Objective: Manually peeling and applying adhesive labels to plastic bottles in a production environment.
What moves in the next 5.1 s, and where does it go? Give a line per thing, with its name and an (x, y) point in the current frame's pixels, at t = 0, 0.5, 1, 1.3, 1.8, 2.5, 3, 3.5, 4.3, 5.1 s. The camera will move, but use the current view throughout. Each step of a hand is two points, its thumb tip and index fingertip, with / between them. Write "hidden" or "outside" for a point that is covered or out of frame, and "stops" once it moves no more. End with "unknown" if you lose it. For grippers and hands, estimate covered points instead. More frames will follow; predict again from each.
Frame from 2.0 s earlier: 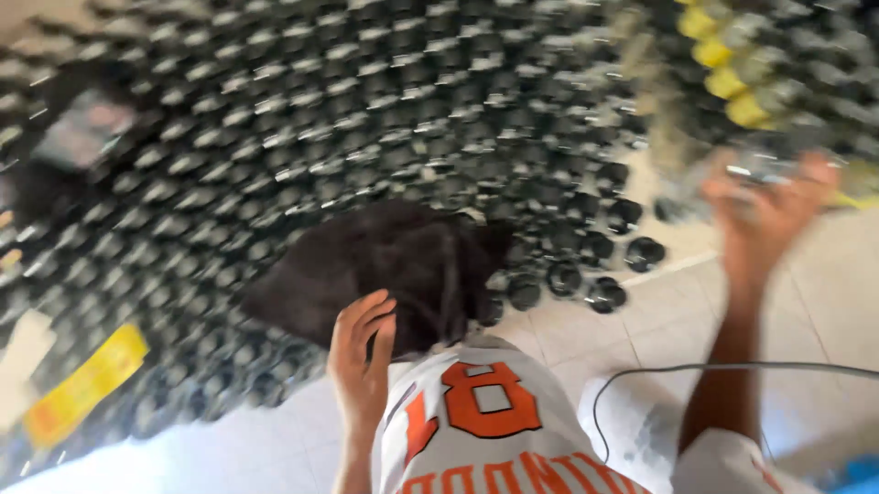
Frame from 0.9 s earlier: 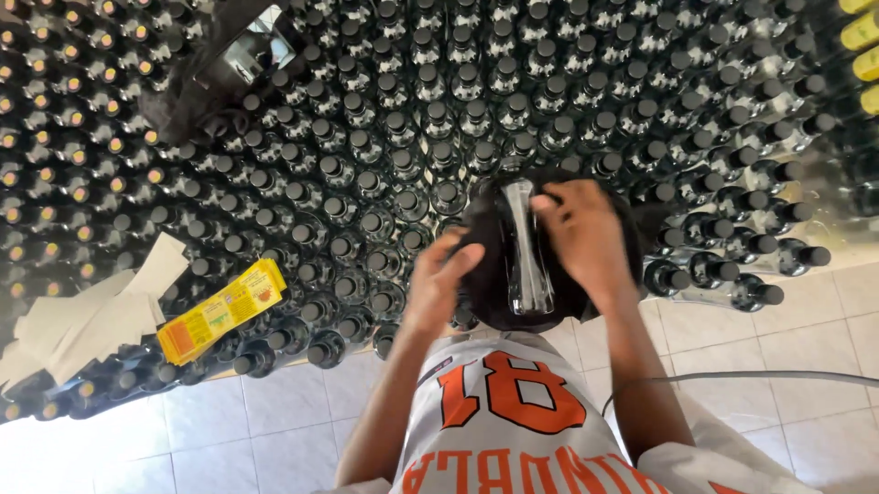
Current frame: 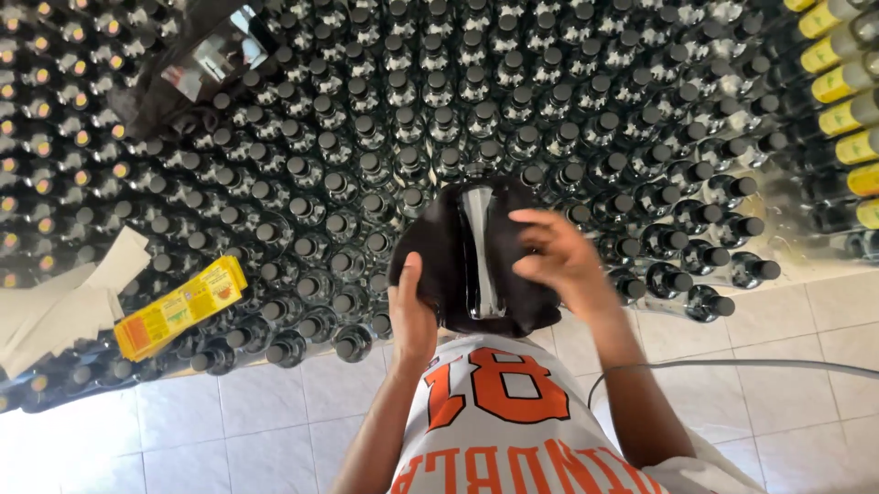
black cloth: (460, 258) (474, 259) (468, 258) (475, 260) (480, 264) (481, 267) (466, 249) stops
yellow adhesive label: hidden hidden hidden hidden (169, 309) (168, 318) (524, 258) (539, 269) (548, 275) (589, 264)
left hand: (418, 252)/(428, 250) (476, 253)/(445, 222) (425, 245)/(424, 242) (347, 266)/(329, 250) (233, 310)/(211, 291) (204, 306)/(192, 308) (489, 267)/(475, 249) (518, 271)/(517, 255) (531, 270)/(523, 256) (546, 273)/(532, 257)
right hand: (514, 264)/(518, 215) (508, 221)/(507, 182) (536, 231)/(540, 199) (632, 239)/(636, 218) (580, 240)/(580, 230) (591, 243)/(592, 231) (492, 275)/(513, 230) (529, 280)/(526, 253) (538, 268)/(546, 236) (533, 278)/(547, 245)

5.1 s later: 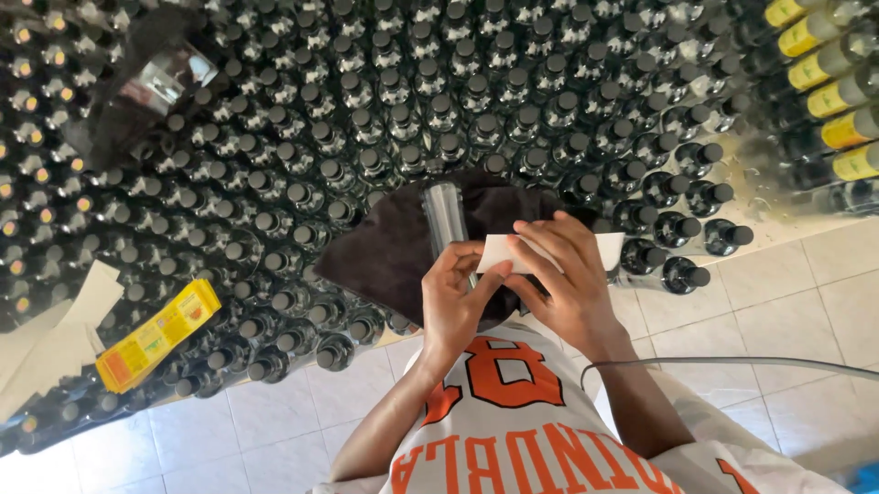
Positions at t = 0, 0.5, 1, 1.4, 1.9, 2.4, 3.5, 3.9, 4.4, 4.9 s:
yellow adhesive label: (549, 252) (501, 260) (489, 248) (528, 277) (558, 264) (478, 246) (394, 239) (421, 279) (444, 294) (451, 338)
left hand: (510, 265)/(494, 251) (502, 262)/(492, 251) (441, 240)/(433, 219) (512, 274)/(487, 234) (490, 295)/(513, 260) (274, 286)/(307, 303) (292, 308)/(342, 269) (398, 277)/(414, 256) (415, 297)/(420, 280) (412, 322)/(413, 311)
right hand: (496, 272)/(505, 238) (501, 269)/(504, 252) (539, 287)/(544, 280) (548, 269)/(551, 263) (502, 293)/(497, 279) (531, 256)/(543, 256) (445, 306)/(422, 305) (486, 312)/(469, 316) (523, 283)/(520, 269) (422, 268)/(464, 201)

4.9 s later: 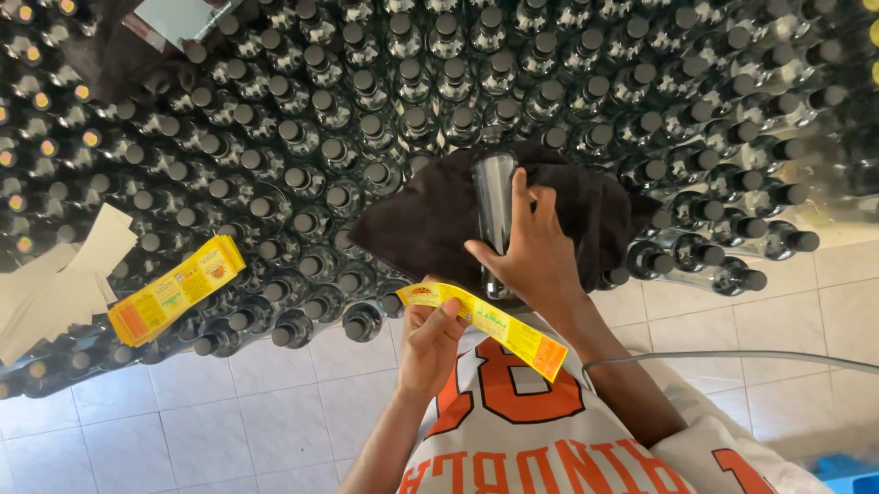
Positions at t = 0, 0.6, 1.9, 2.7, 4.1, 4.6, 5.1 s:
yellow adhesive label: (488, 320) (460, 274) (500, 264) (516, 234) (506, 206) stops
left hand: (449, 300)/(449, 288) (424, 271)/(417, 260) (467, 264)/(467, 254) (474, 232)/(469, 231) (471, 206)/(463, 203) stops
right hand: (468, 245)/(520, 176) (480, 237)/(515, 179) (527, 264)/(536, 254) (532, 228)/(546, 220) (522, 196)/(531, 198) stops

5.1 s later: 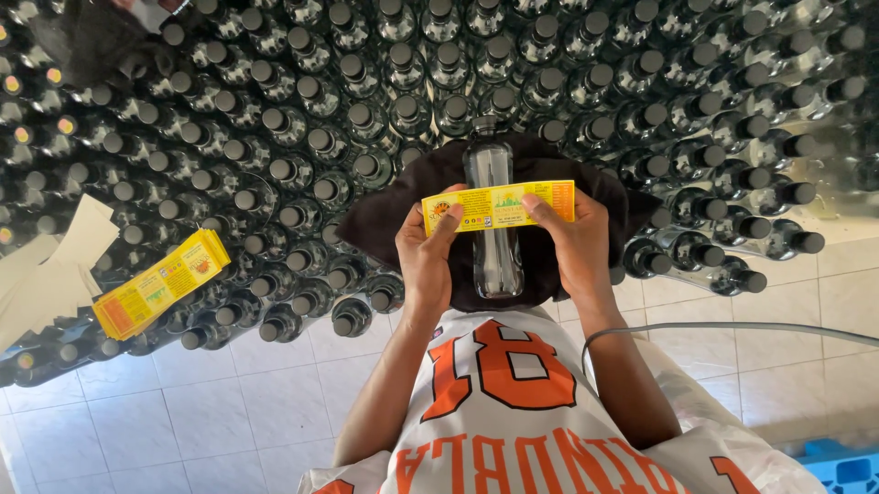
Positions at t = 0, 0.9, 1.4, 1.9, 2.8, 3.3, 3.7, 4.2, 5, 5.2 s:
clear plastic bottle with black cap: (493, 213) (493, 213) (493, 213) (493, 213) (493, 213) (493, 213) (493, 213) (493, 210) (553, 231) (550, 205)
yellow adhesive label: (499, 207) (498, 205) (498, 204) (498, 205) (498, 204) (498, 204) (499, 205) (501, 204) (559, 276) (559, 244)
left hand: (461, 205)/(452, 208) (461, 203)/(452, 205) (461, 202)/(452, 204) (459, 203)/(451, 206) (463, 201)/(452, 208) (464, 200)/(451, 212) (466, 204)/(457, 215) (464, 207)/(457, 224) (470, 251)/(431, 212) (485, 297)/(474, 278)
right hand: (515, 196)/(524, 195) (517, 196)/(528, 191) (517, 195)/(526, 190) (515, 195)/(526, 192) (514, 193)/(525, 190) (514, 193)/(524, 190) (512, 198)/(525, 197) (509, 219)/(528, 200) (504, 310)/(533, 235) (508, 286)/(534, 230)

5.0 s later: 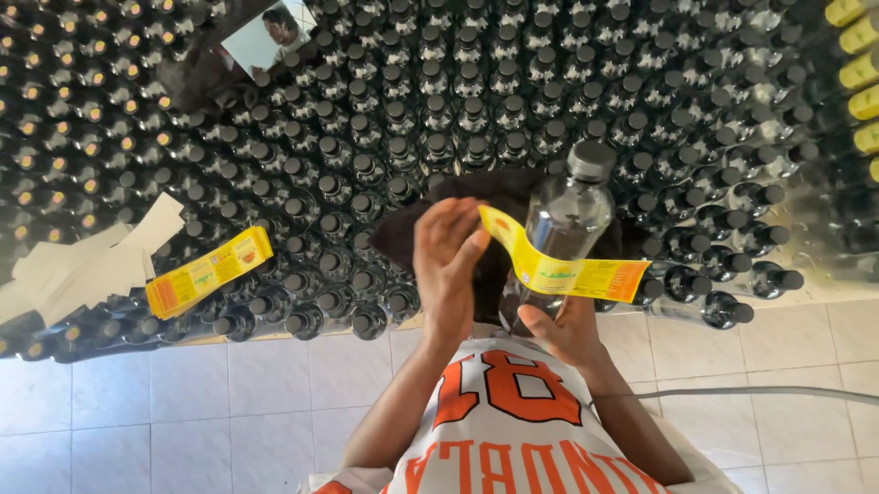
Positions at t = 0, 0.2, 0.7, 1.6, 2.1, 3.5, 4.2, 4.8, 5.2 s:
clear plastic bottle with black cap: (556, 240) (554, 223) (503, 247) (505, 255) (497, 269) (515, 238) (531, 237) (674, 268) (847, 362)
yellow adhesive label: (560, 272) (562, 257) (524, 292) (544, 290) (515, 273) (516, 244) (535, 246) (647, 285) (788, 342)
left hand: (486, 237)/(455, 207) (497, 270)/(488, 254) (479, 261)/(481, 214) (513, 292)/(482, 196) (526, 269)/(500, 205) (559, 246)/(529, 196) (600, 262)/(562, 209) (672, 316)/(658, 243) (784, 360)/(842, 295)
right hand: (511, 310)/(539, 243) (516, 294)/(541, 245) (499, 293)/(535, 239) (502, 334)/(515, 285) (525, 322)/(506, 265) (524, 292)/(557, 251) (547, 286)/(584, 259) (766, 318)/(781, 252) outside

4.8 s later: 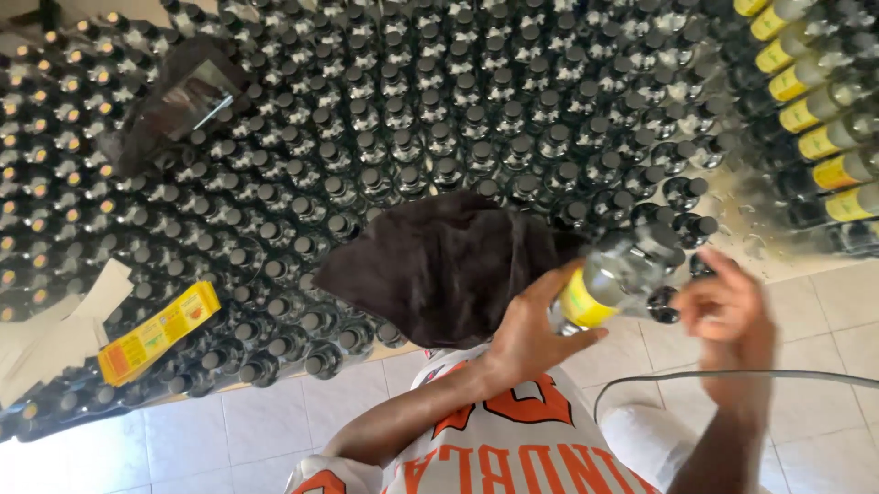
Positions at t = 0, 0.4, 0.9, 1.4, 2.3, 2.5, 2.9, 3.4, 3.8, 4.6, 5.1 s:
clear plastic bottle with black cap: (611, 279) (774, 358) outside (868, 241) (865, 240) (865, 240) (865, 240) hidden hidden hidden hidden
yellow adhesive label: (588, 298) (723, 342) outside (867, 239) (862, 239) (862, 239) (862, 239) hidden hidden hidden hidden
clear plastic bottle with black cap: hidden hidden (725, 148) (725, 148) (725, 148) (712, 148) (755, 160) (694, 206) (447, 259) (437, 253) (438, 254)
left hand: (601, 331)/(583, 259) (712, 364)/(749, 297) (626, 308)/(612, 261) (605, 291)/(590, 256) (593, 296)/(587, 266) (520, 290)/(512, 264) (372, 284)/(346, 267) (351, 259)/(328, 257) (377, 250)/(376, 260) (346, 254)/(342, 257) (349, 259)/(350, 261)
right hand: (693, 322)/(699, 256) (863, 365)/outside outside outside (717, 174)/(741, 138) (701, 159)/(712, 131) (766, 155)/(800, 142) (749, 175)/(755, 145) (452, 191)/(454, 177) (415, 182)/(428, 191) (453, 201)/(470, 183)

